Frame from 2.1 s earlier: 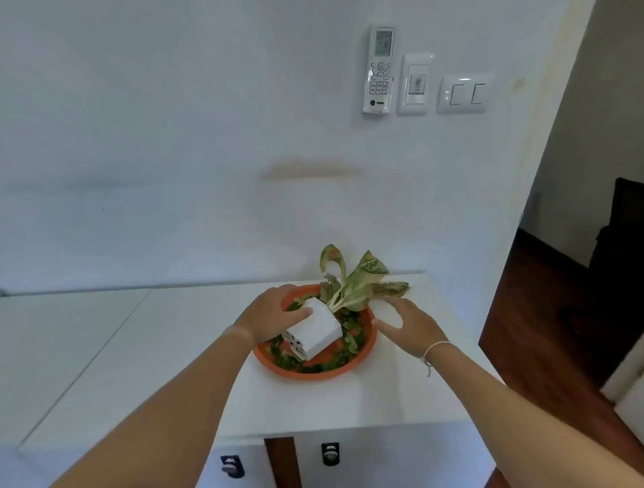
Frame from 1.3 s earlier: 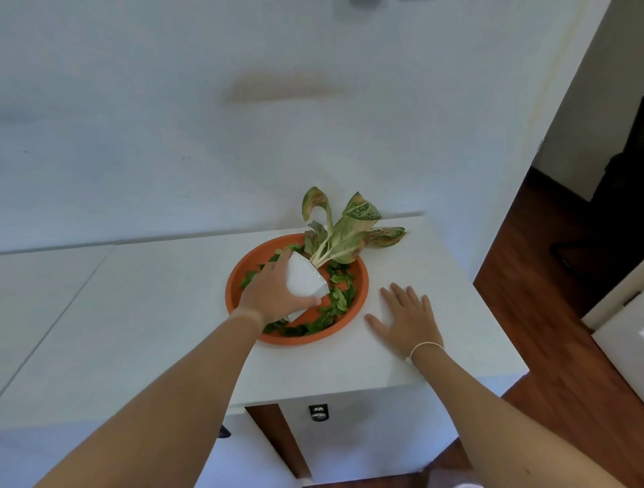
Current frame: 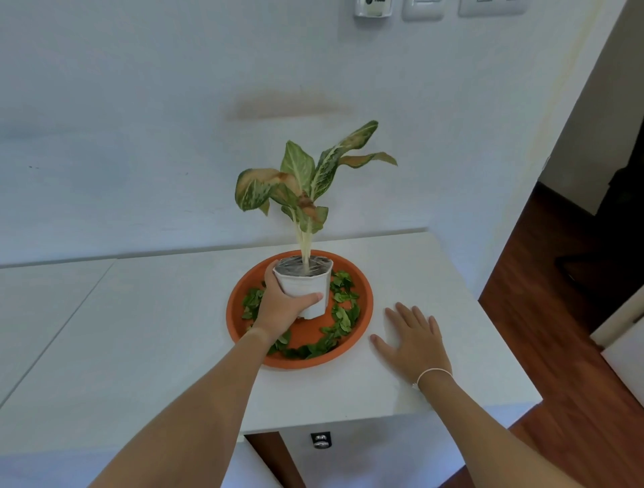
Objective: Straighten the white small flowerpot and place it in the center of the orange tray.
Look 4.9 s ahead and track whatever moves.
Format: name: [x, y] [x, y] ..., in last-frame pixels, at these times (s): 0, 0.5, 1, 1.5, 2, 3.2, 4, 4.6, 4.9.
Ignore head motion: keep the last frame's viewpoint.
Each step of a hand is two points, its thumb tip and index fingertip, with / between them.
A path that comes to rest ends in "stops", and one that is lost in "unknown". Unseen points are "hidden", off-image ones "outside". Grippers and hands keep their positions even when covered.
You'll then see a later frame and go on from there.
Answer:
small white flowerpot with plant: [304, 283] [288, 280] [259, 273] [273, 273] [293, 283] [298, 289] stops
handful of dark green leaves: [335, 333] [335, 333] [335, 333] [335, 333] [335, 333] [335, 333] [335, 333] [335, 333] [320, 338]
left hand: [321, 297]/[282, 261] [305, 292]/[266, 258] [277, 283]/[234, 250] [291, 283]/[249, 250] [310, 298]/[271, 263] [318, 315]/[275, 275] [284, 340]/[264, 307] [297, 343]/[277, 327] [295, 342]/[277, 345]
right hand: [374, 332]/[386, 305] [381, 326]/[388, 307] [315, 316]/[301, 306] [332, 315]/[320, 316] [387, 322]/[375, 303] [383, 327]/[378, 310] [365, 316]/[368, 301] [308, 344]/[338, 300] [311, 346]/[335, 314]

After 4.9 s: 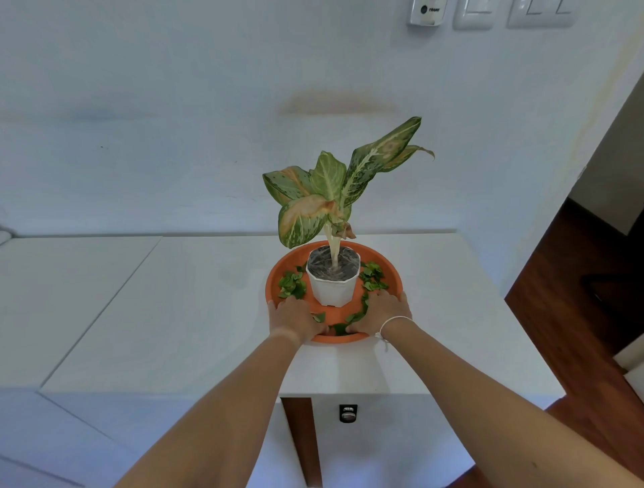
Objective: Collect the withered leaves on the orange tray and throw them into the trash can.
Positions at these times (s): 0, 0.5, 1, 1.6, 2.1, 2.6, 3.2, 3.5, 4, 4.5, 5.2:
small handful of green leaves: [312, 319] [318, 324] [317, 324] [315, 325] [313, 324] [308, 310] [300, 313] [291, 315] [311, 315] [307, 315] [301, 317]
handful of dark green leaves: [356, 316] [351, 322] [350, 326] [344, 322] [343, 327] [368, 311] [378, 309] [377, 310] [378, 304] [384, 304] [385, 308]
left hand: [327, 322]/[310, 324] [305, 320]/[314, 332] [308, 317]/[315, 324] [309, 320]/[325, 325] [313, 324]/[315, 331] [303, 304]/[317, 304] [292, 298]/[295, 297] [300, 285]/[298, 294] [322, 315]/[312, 320] [313, 298]/[312, 309] [296, 301]/[307, 302]
right hand: [343, 326]/[365, 301] [365, 312]/[362, 326] [361, 324]/[358, 326] [341, 330]/[343, 305] [354, 319]/[345, 320] [357, 304]/[354, 299] [375, 294]/[370, 294] [371, 285]/[366, 292] [369, 294]/[366, 291] [372, 287]/[373, 291] [361, 285]/[371, 293]

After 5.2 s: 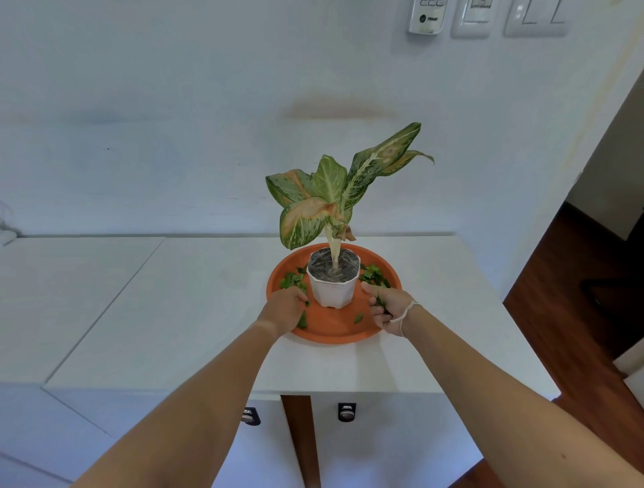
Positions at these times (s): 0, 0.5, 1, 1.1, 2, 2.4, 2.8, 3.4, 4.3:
small handful of green leaves: [301, 315] [301, 316] hidden hidden hidden [328, 311] [328, 312] [329, 313] [381, 313]
handful of dark green leaves: [382, 305] [372, 294] [356, 314] [354, 315] [421, 322] [436, 335] [433, 336] [415, 331] [465, 355]
left hand: [296, 301]/[307, 302] [312, 319]/[296, 323] [298, 306]/[299, 313] [297, 304]/[299, 313] [317, 300]/[314, 320] [328, 302]/[333, 311] [328, 303]/[332, 311] [330, 308]/[331, 317] [385, 302]/[385, 311]
right hand: [360, 285]/[370, 293] [362, 289]/[370, 309] [360, 307]/[364, 310] [360, 304]/[361, 309] [413, 315]/[418, 320] [432, 327]/[430, 331] [425, 315]/[425, 331] [394, 336]/[409, 345] [456, 343]/[465, 351]

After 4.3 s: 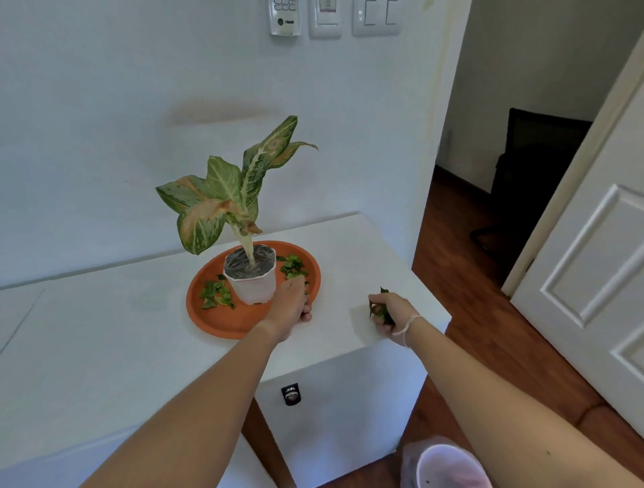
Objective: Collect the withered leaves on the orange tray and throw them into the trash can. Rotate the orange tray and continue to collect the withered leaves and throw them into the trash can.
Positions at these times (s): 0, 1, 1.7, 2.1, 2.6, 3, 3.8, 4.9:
small handful of green leaves: [304, 295] [481, 407] outside [438, 487] [438, 487] [438, 487] hidden hidden
handful of dark green leaves: [381, 311] [538, 447] outside outside outside outside hidden hidden
left hand: [302, 283]/[303, 290] [500, 388]/[506, 390] [453, 464]/[462, 476] [451, 460]/[435, 472] [472, 431]/[463, 439] [519, 324]/[503, 318] [304, 303]/[296, 289] [229, 332]/[212, 325]
right hand: [370, 302]/[377, 306] [545, 429]/[555, 431] outside/[477, 487] [475, 486]/[474, 486] [499, 462]/[492, 467] [538, 341]/[536, 335] [349, 285]/[351, 266] [319, 279]/[325, 272]

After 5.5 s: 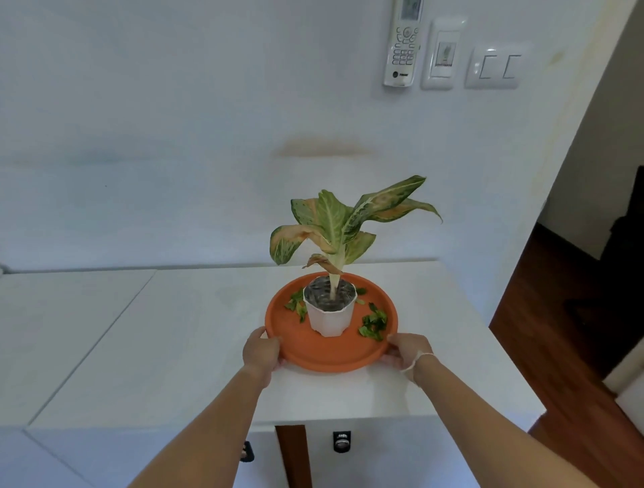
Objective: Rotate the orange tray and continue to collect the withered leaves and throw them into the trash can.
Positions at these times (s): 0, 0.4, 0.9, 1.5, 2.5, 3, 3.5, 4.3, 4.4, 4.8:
small clump of green leaves: [373, 323] [364, 328] [351, 346] [336, 343] [308, 348] [299, 344] [294, 342] [303, 344] stops
bunch of green and yellowish leaves: [297, 304] [297, 295] [362, 308] [368, 314] [361, 339] [352, 342] [348, 344] [348, 344] [347, 345] [338, 348]
left hand: [277, 341]/[265, 327] [301, 349]/[288, 330] [265, 347]/[276, 341] [286, 345]/[276, 325] [271, 346]/[264, 329] [281, 352]/[273, 327] [275, 345]/[278, 326] [310, 353]/[308, 340] [307, 350]/[306, 340] [299, 342]/[304, 354]
right hand: [386, 341]/[383, 341] [366, 348]/[365, 347] [378, 336]/[377, 337] [365, 347]/[362, 344] [376, 352]/[372, 347] [369, 355]/[365, 351] [379, 345]/[378, 345] [337, 350]/[364, 318] [334, 352]/[360, 323] [340, 353]/[343, 340]

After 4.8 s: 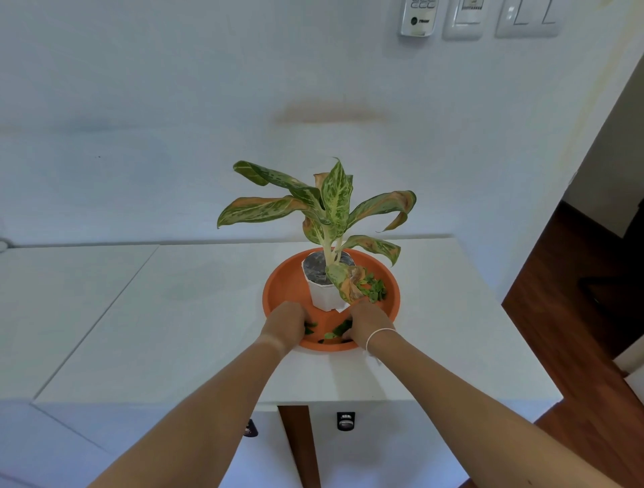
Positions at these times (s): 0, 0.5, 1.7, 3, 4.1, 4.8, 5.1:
small clump of green leaves: [308, 327] [303, 315] [284, 317] hidden [297, 312] hidden hidden
bunch of green and yellowish leaves: [343, 328] [349, 325] [372, 316] [340, 331] [388, 307] [394, 317] hidden
left hand: [303, 321]/[308, 334] [288, 310]/[308, 311] [278, 287]/[282, 299] [304, 318]/[302, 324] [295, 307]/[300, 306] [292, 298]/[289, 314] [315, 326]/[298, 329]
right hand: [345, 333]/[349, 320] [362, 318]/[349, 313] [369, 292]/[368, 307] [347, 320]/[349, 321] [379, 297]/[385, 302] [381, 301]/[387, 310] [366, 304]/[386, 321]

